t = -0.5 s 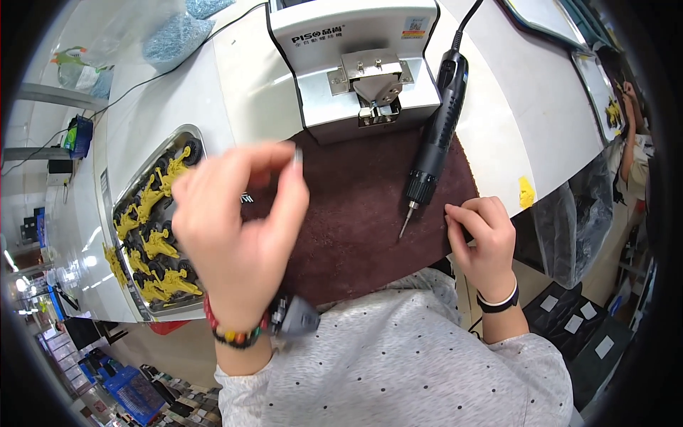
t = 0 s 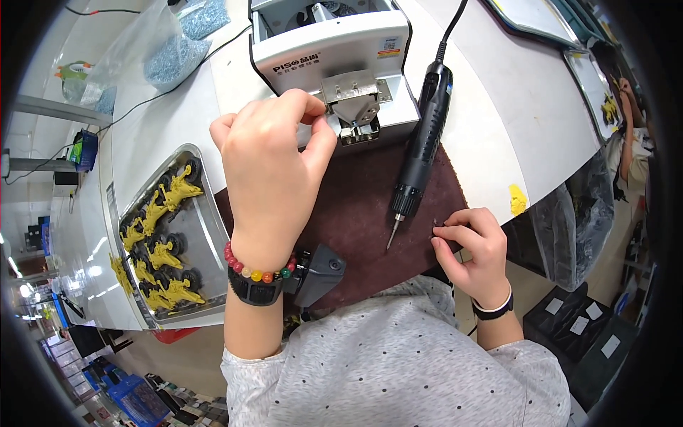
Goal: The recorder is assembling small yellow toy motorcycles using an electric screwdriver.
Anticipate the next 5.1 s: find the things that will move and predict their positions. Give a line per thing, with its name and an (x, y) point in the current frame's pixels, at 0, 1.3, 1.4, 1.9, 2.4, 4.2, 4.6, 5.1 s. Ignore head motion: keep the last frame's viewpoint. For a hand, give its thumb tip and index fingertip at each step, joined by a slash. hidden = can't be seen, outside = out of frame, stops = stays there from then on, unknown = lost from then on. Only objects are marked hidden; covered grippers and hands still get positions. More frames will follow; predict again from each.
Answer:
black electric screwdriver: (424, 141) (432, 138) (436, 131) (518, 163) (508, 156) (518, 127) (523, 138) (515, 195)
yellow toy motorcycle: (179, 190) (179, 190) (179, 190) (185, 189) (184, 189) (323, 236) (306, 241) (306, 241)
left hand: (317, 122)/(311, 116) (189, 242)/(177, 225) (185, 226)/(169, 201) (195, 204)/(173, 188) (196, 205)/(173, 191) (327, 266)/(316, 218) (350, 259)/(323, 220) (382, 277)/(364, 273)
right hand: (443, 240)/(444, 232) (425, 134)/(459, 92) (438, 133)/(451, 102) (579, 152)/(571, 135) (557, 144)/(552, 135) (594, 110)/(572, 28) (609, 112)/(565, 31) (596, 149)/(561, 84)

